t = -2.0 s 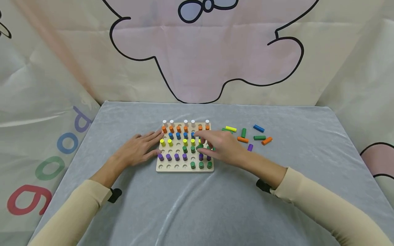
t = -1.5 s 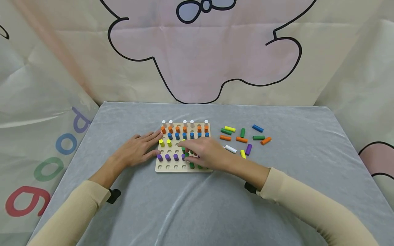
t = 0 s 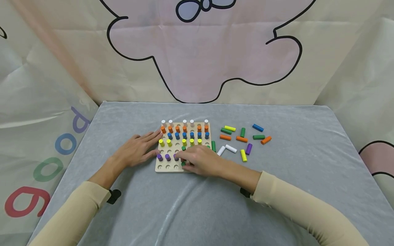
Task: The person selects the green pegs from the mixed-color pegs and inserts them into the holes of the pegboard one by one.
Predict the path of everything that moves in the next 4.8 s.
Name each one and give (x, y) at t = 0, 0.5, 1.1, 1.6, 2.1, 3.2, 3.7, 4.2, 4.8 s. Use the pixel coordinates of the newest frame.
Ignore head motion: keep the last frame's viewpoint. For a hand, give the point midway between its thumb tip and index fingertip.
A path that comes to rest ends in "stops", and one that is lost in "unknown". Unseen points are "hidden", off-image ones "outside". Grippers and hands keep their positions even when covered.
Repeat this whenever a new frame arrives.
right hand: (180, 164) (198, 147) (215, 137) stops

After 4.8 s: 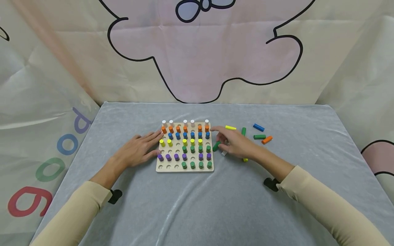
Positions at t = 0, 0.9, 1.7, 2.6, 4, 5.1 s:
green peg: (216, 146) (213, 144) (201, 143) (177, 156) (175, 165) (176, 165)
right hand: (216, 139) (213, 138) (199, 139) (175, 153) (173, 163) (241, 129)

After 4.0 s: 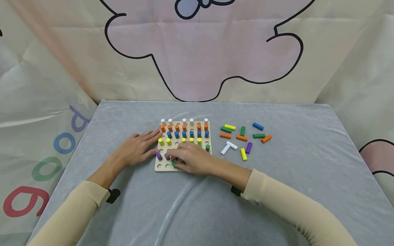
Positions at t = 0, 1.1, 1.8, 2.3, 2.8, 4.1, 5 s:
green peg: (259, 136) (259, 136) (259, 136) (259, 136) (258, 135) (253, 133) (249, 132)
right hand: (172, 162) (240, 128) (265, 130) (266, 133) (265, 132) (259, 129) (251, 129)

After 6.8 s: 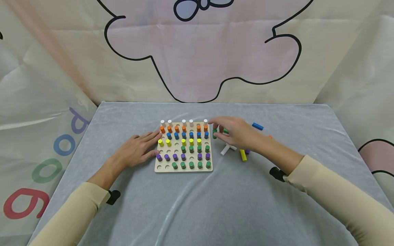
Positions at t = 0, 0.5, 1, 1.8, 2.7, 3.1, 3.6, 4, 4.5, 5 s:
green peg: (215, 133) (196, 138) (178, 147) (166, 160) (165, 163) stops
right hand: (214, 130) (193, 136) (175, 146) (163, 157) (162, 163) (162, 162) (192, 131) (220, 119) (240, 123) (247, 125)

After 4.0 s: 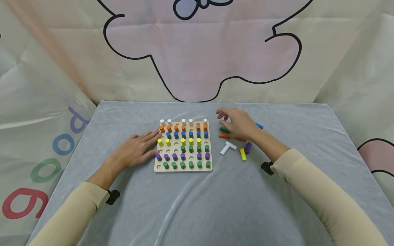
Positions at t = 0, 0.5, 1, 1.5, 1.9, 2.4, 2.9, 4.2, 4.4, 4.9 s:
green peg: (242, 131) (242, 131) (243, 131) (243, 131) (244, 132) (244, 132) (244, 132) (237, 129) (235, 128) (225, 128)
right hand: (220, 119) (240, 122) (247, 124) (246, 127) (246, 127) (247, 128) (246, 129) (240, 126) (238, 126) (227, 126)

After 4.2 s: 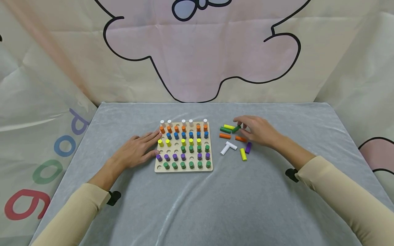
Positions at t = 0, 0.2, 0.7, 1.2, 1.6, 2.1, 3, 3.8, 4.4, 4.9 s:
green peg: (236, 129) (234, 128) (225, 128) (211, 130) (197, 139) (180, 147) (163, 157) (158, 163) stops
right hand: (240, 126) (238, 125) (227, 126) (212, 130) (196, 139) (178, 147) (160, 157) (155, 162) stops

